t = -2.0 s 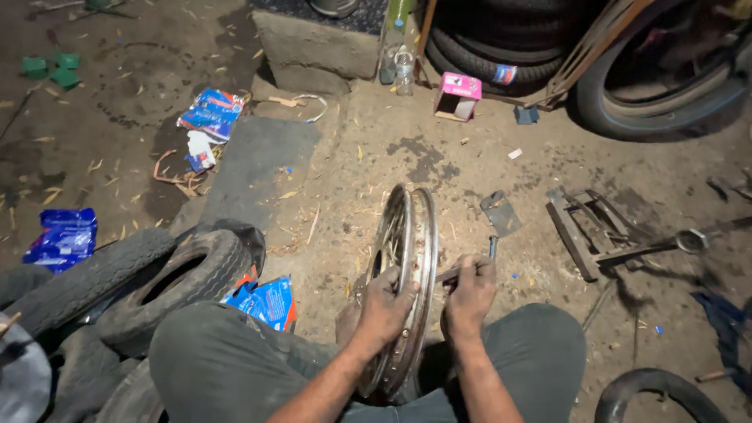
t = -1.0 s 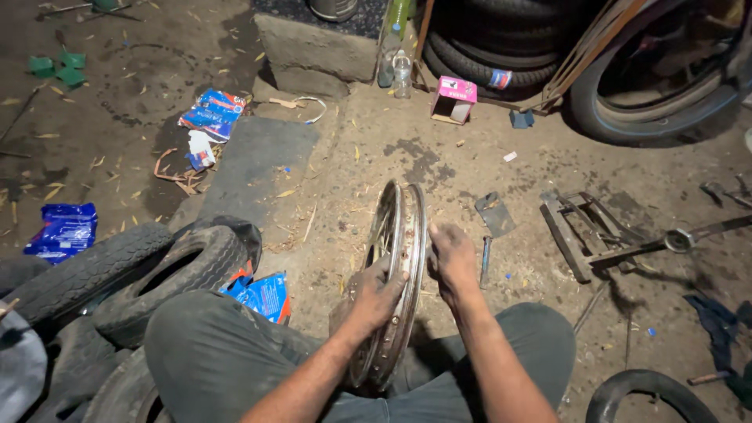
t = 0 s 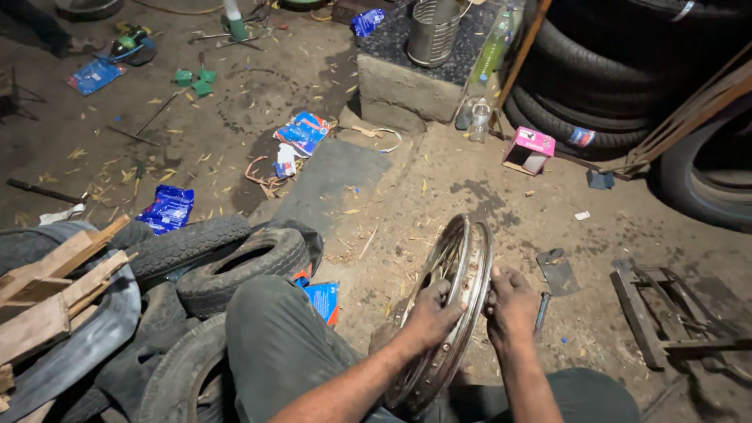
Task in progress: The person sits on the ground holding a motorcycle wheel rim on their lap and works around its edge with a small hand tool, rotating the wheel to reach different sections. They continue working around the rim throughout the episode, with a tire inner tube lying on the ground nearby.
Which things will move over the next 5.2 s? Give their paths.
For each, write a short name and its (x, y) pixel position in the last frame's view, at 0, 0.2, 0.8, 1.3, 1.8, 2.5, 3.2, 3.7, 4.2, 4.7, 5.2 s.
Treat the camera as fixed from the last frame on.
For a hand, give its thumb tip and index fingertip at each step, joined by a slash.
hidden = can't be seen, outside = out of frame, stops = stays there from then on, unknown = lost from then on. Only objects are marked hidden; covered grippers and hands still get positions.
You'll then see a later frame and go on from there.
small flat metal spoke wrench: hidden (491, 306) hidden hidden (489, 319) (482, 330) (474, 341) (474, 341) (475, 341) (475, 340) hidden
right hand: (499, 275)/(497, 279) (502, 294)/(500, 310) (498, 271)/(492, 277) (487, 336)/(475, 343) (502, 319)/(500, 319) (471, 342)/(464, 341) (486, 326)/(480, 328) (488, 286)/(485, 284) (474, 338)/(472, 337) (480, 333)/(473, 324) (489, 287)/(489, 284)

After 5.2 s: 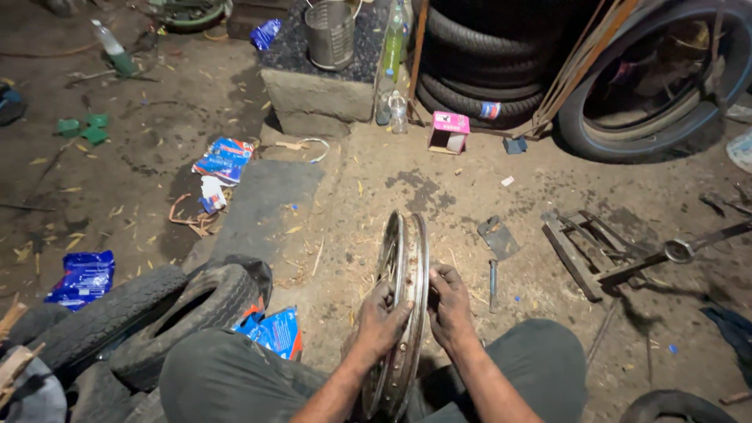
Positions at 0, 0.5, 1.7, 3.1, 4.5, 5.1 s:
spoked metal motorcycle wheel rim: (398, 314) (397, 314) (410, 303) (407, 319) (397, 328) (400, 326)
left hand: (411, 305)/(407, 290) (411, 302)/(411, 294) (416, 280)/(420, 271) (421, 277)/(425, 270) (412, 294)/(407, 280) (409, 303)/(408, 290)
right hand: (432, 275)/(432, 271) (446, 321)/(443, 324) (449, 301)/(449, 318) (444, 310)/(447, 327) (416, 281)/(404, 279) (399, 309)/(391, 294)

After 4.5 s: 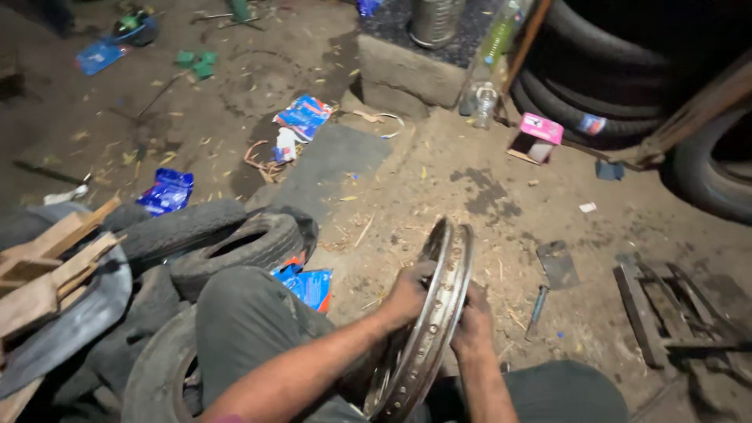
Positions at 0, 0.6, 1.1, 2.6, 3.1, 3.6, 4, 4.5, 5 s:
right hand: (458, 283)/(446, 276) (433, 305)/(428, 287) (426, 301)/(424, 290) (429, 299)/(422, 290) (432, 300)/(427, 283) (436, 301)/(429, 287) stops

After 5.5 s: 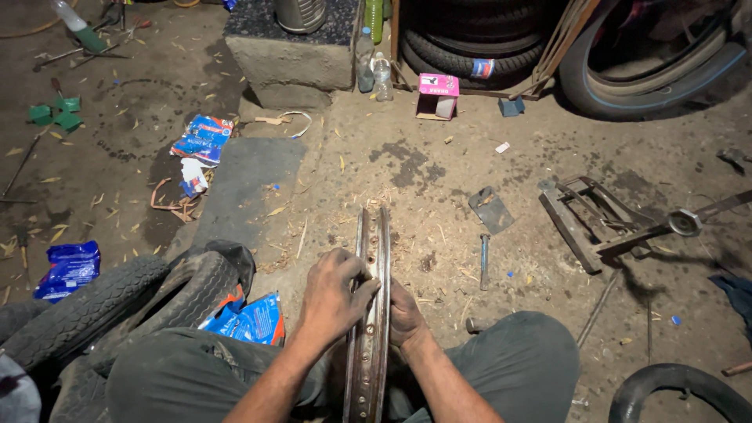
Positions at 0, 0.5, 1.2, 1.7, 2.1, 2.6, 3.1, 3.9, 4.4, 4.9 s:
left hand: (376, 285)/(363, 277) (377, 284)/(364, 278) (374, 285)/(366, 276) (372, 287)/(364, 275) (370, 290)/(368, 271) (372, 290)/(364, 272) (374, 294)/(370, 270) (364, 286)/(360, 276) (381, 311)/(389, 288) (371, 291)/(354, 259)
right hand: (382, 282)/(365, 279) (384, 281)/(365, 276) (374, 291)/(362, 276) (379, 281)/(365, 274) (366, 285)/(355, 277) (368, 283)/(358, 279) (367, 287)/(355, 276) (363, 285)/(354, 280) (392, 288)/(389, 279) (414, 271)/(411, 269)

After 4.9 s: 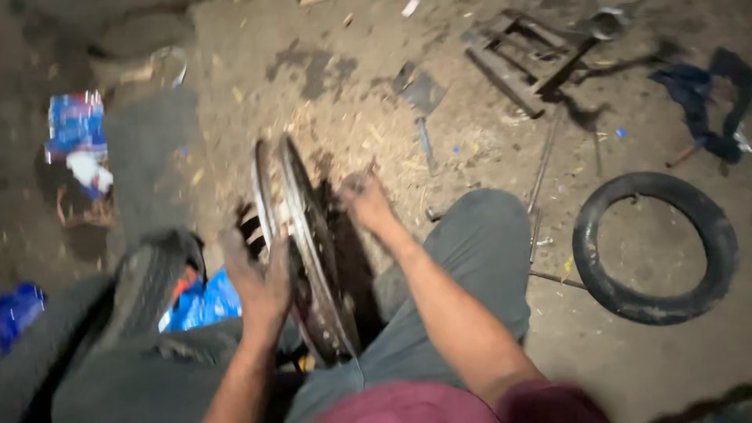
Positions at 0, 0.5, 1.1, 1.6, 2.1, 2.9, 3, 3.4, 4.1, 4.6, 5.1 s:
small flat metal spoke wrench: hidden hidden (334, 208) (326, 250) (329, 261) (317, 251) (316, 250) (321, 235) (326, 207) (333, 254) (327, 269)
left hand: (283, 230)/(248, 205) (283, 237)/(276, 241) (285, 251)/(267, 239) (290, 247)/(299, 243) (287, 248)/(296, 246) (278, 236)/(288, 243) (278, 237)/(289, 243) (276, 240)/(288, 237) (286, 232)/(296, 238) (289, 231)/(300, 246) (290, 239)/(302, 234)
right hand: (341, 185)/(339, 183) (357, 189)/(365, 192) (345, 180)/(341, 199) (328, 241)/(326, 244) (333, 232)/(327, 238) (309, 243)/(308, 246) (311, 231)/(310, 237) (330, 186)/(325, 196) (316, 194)/(323, 193) (331, 238)/(338, 241) (329, 248)/(322, 243)

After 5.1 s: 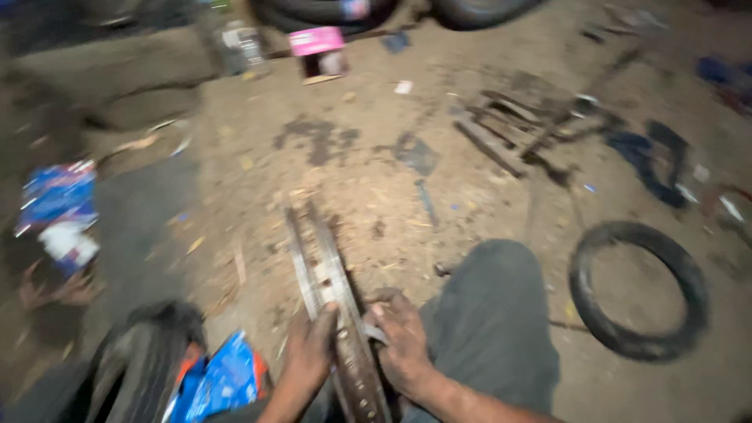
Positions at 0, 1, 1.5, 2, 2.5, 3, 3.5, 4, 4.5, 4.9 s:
small flat metal spoke wrench: (375, 333) (357, 263) (365, 290) (374, 322) (366, 315) (366, 301) (365, 289) (395, 300) hidden hidden
left hand: (332, 303)/(338, 297) (325, 303)/(333, 297) (324, 302)/(331, 309) (321, 309)/(325, 319) (323, 308)/(328, 311) (331, 297)/(338, 293) (335, 291)/(337, 296) (339, 286)/(345, 285) stops
right hand: (376, 310)/(367, 305) (347, 258)/(351, 256) (360, 301)/(371, 306) (367, 314)/(359, 304) (383, 276)/(363, 291) (348, 249)/(343, 257) (365, 284)/(363, 281) (399, 268)/(385, 275) (348, 242)/(339, 241) (354, 250)/(357, 245)

